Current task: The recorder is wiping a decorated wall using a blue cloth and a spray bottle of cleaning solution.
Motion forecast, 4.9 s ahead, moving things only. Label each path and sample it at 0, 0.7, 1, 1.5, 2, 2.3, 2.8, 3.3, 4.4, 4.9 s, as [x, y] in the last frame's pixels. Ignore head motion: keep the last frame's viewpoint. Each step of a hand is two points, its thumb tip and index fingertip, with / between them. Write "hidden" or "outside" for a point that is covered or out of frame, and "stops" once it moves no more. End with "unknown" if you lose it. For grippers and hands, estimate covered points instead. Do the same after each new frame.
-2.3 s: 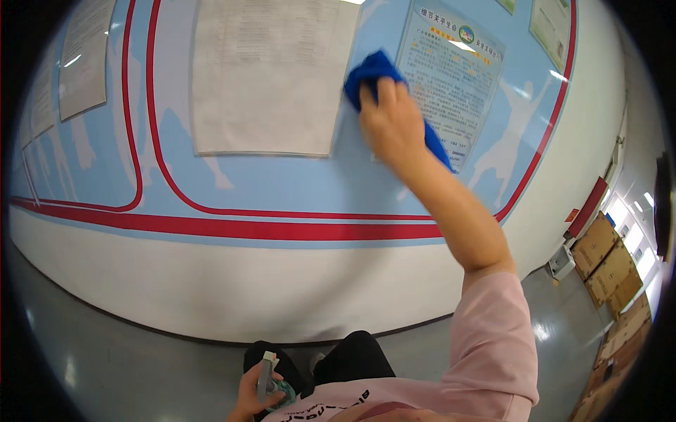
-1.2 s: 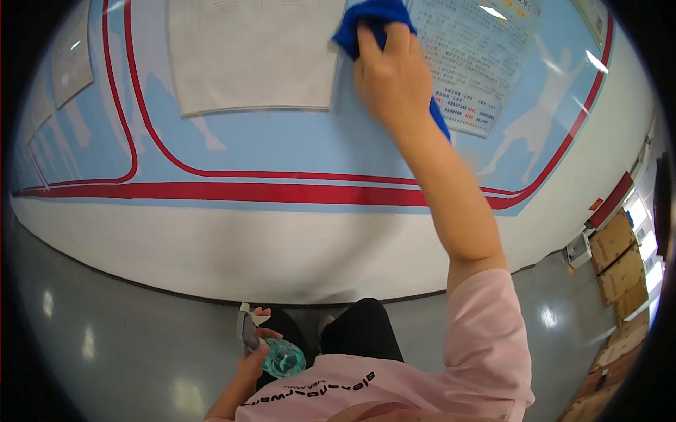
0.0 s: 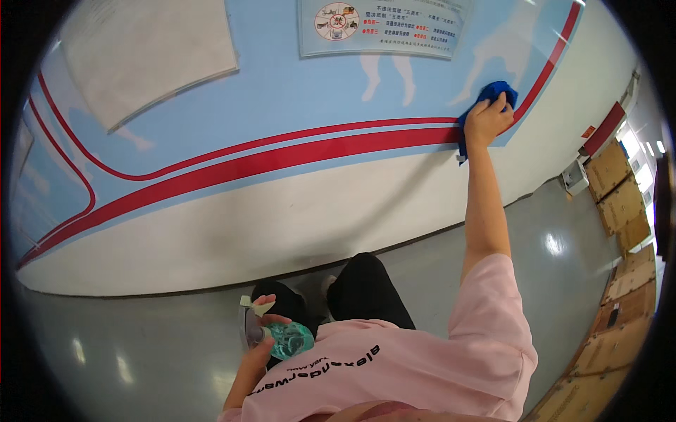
blue cloth: [490, 103] [298, 170] [364, 159] [485, 149] [484, 145] [490, 148] [484, 159] [484, 160] [536, 36] [527, 94]
green spray bottle: [277, 334] [275, 337] [275, 336] [287, 336] [301, 336] [300, 337] [308, 339] [302, 338] [286, 332] [283, 334]
left hand: [272, 339]/[261, 297] [270, 342]/[254, 298] [270, 340]/[251, 300] [286, 341]/[266, 293] [308, 341]/[287, 293] [308, 343]/[291, 296] [315, 346]/[295, 295] [308, 337]/[292, 297] [282, 332]/[278, 301] [285, 331]/[273, 297]
right hand: [484, 100]/[502, 94] [294, 185]/[282, 174] [358, 174]/[347, 165] [485, 145]/[495, 136] [483, 150]/[491, 136] [492, 146]/[501, 132] [488, 155]/[498, 144] [487, 159]/[495, 145] [556, 18]/[559, 4] [538, 71]/[540, 71]

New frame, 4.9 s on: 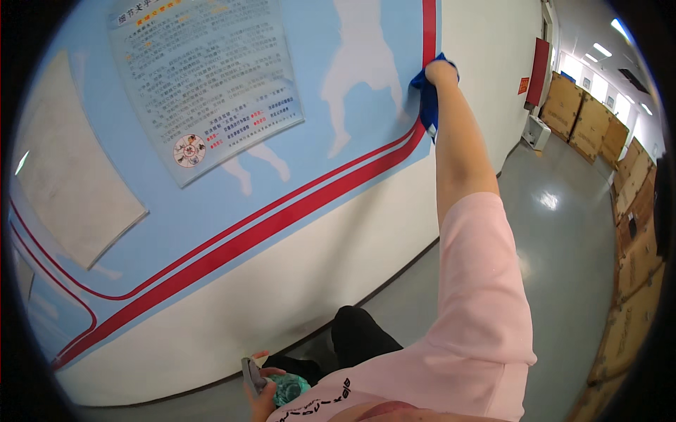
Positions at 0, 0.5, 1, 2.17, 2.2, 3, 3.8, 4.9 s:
blue cloth: [430, 93] [429, 42] outside [376, 150] [375, 150] [194, 213] [369, 123] [172, 216]
left hand: [275, 382]/[262, 359] [281, 371]/[281, 361] [269, 370]/[263, 354] [290, 382]/[276, 357] [291, 383]/[277, 357] [274, 392]/[257, 365] [279, 388]/[262, 360] [294, 385]/[270, 362]
right hand: [429, 66]/[433, 64] outside outside [343, 168]/[342, 155] [345, 173]/[344, 159] [186, 264]/[175, 254] [348, 137]/[346, 123] [168, 253]/[157, 246]

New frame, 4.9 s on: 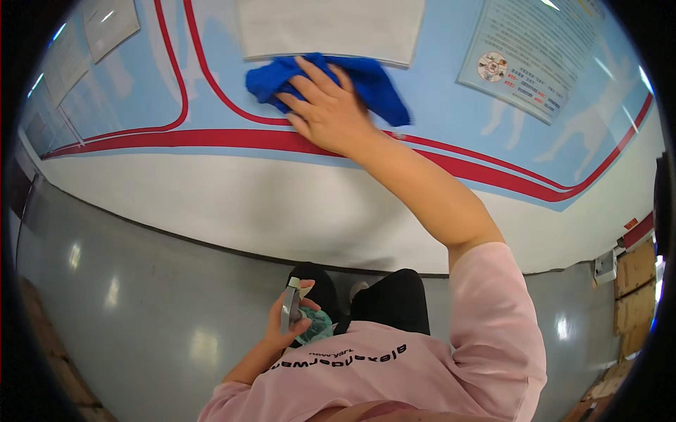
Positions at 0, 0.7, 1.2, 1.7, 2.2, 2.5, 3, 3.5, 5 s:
blue cloth: [325, 82] [279, 114] [463, 141] [525, 158] [361, 100] [248, 95] [192, 113] [311, 146] [502, 152]
green spray bottle: [305, 320] [300, 315] [299, 313] [309, 309] [292, 311] [290, 312] [277, 317] [289, 317] [301, 325]
left hand: [311, 322]/[304, 284] [303, 319]/[295, 282] [303, 313]/[296, 278] [315, 312]/[316, 274] [296, 314]/[292, 278] [294, 314]/[287, 278] [281, 320]/[272, 284] [291, 317]/[280, 282] [303, 327]/[301, 290]
right hand: [292, 114]/[284, 99] [265, 129]/[253, 121] [442, 151]/[442, 146] [498, 150]/[518, 139] [315, 119]/[316, 106] [235, 124]/[228, 110] [184, 113]/[177, 103] [298, 155]/[282, 143] [466, 145]/[481, 130]

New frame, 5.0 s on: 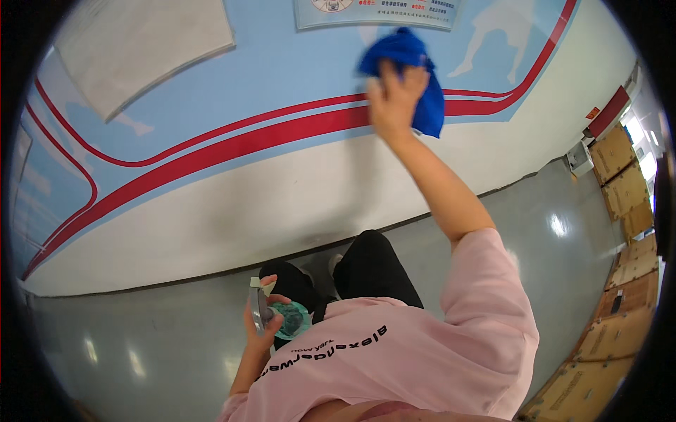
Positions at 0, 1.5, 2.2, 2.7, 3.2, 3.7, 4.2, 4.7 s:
blue cloth: [406, 74] outside outside hidden [315, 9] outside outside outside
green spray bottle: [281, 316] [267, 305] stops
left hand: [282, 317]/[268, 283] [268, 304]/[257, 272] stops
right hand: [365, 83]/[374, 63] outside [340, 18]/outside unknown

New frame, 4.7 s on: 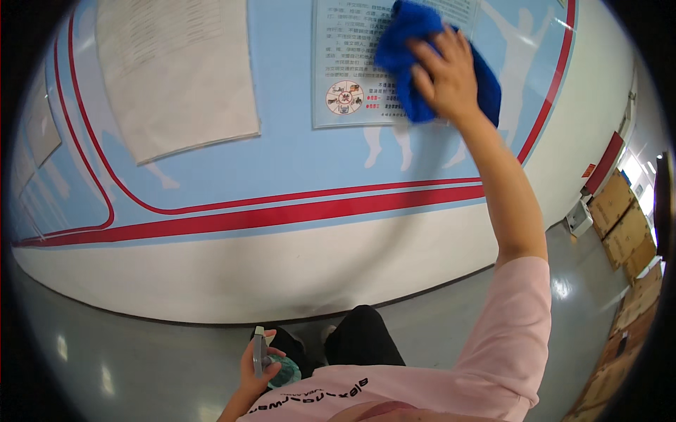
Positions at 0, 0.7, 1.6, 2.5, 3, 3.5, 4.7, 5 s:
blue cloth: [431, 65] [477, 68] [439, 157] [219, 168] [190, 158] [187, 53] outside [363, 10]
right hand: [411, 66]/[403, 42] [477, 35]/[488, 16] [427, 153]/[445, 137] [212, 187]/[192, 181] [185, 182]/[176, 183] [169, 46]/[147, 31] outside outside

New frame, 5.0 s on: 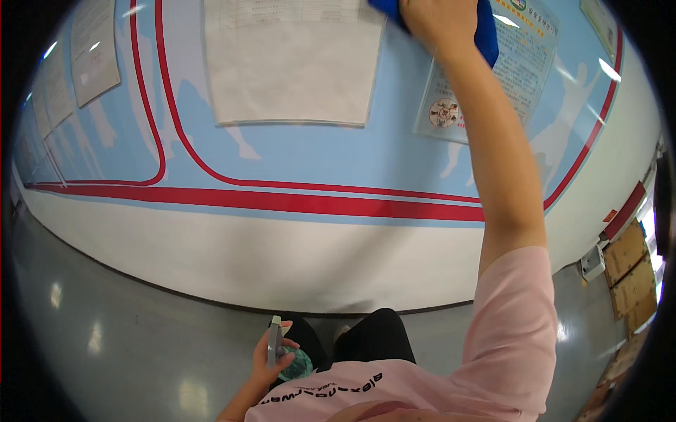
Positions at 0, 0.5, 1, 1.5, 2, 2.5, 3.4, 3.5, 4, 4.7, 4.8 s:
blue cloth: [449, 21] [379, 142] [441, 185] [526, 187] [366, 161] [224, 151] [405, 222] [421, 227] [456, 232] [436, 231] [450, 205]
left hand: [291, 358]/[285, 330] [293, 358]/[284, 326] [293, 361]/[284, 328] [294, 361]/[291, 327] [291, 360]/[285, 325] [297, 357]/[283, 327] [299, 353]/[288, 318] [296, 352]/[288, 316] [301, 354]/[294, 317] [293, 356]/[289, 321] [292, 357]/[287, 321]
right hand: outside [365, 155]/[359, 135] [429, 194]/[431, 191] [513, 188]/[530, 179] [336, 176]/[335, 160] [205, 163]/[192, 145] [391, 236]/[382, 226] [410, 236]/[404, 224] [461, 216]/[441, 213] [442, 233]/[457, 204] [456, 206]/[469, 191]

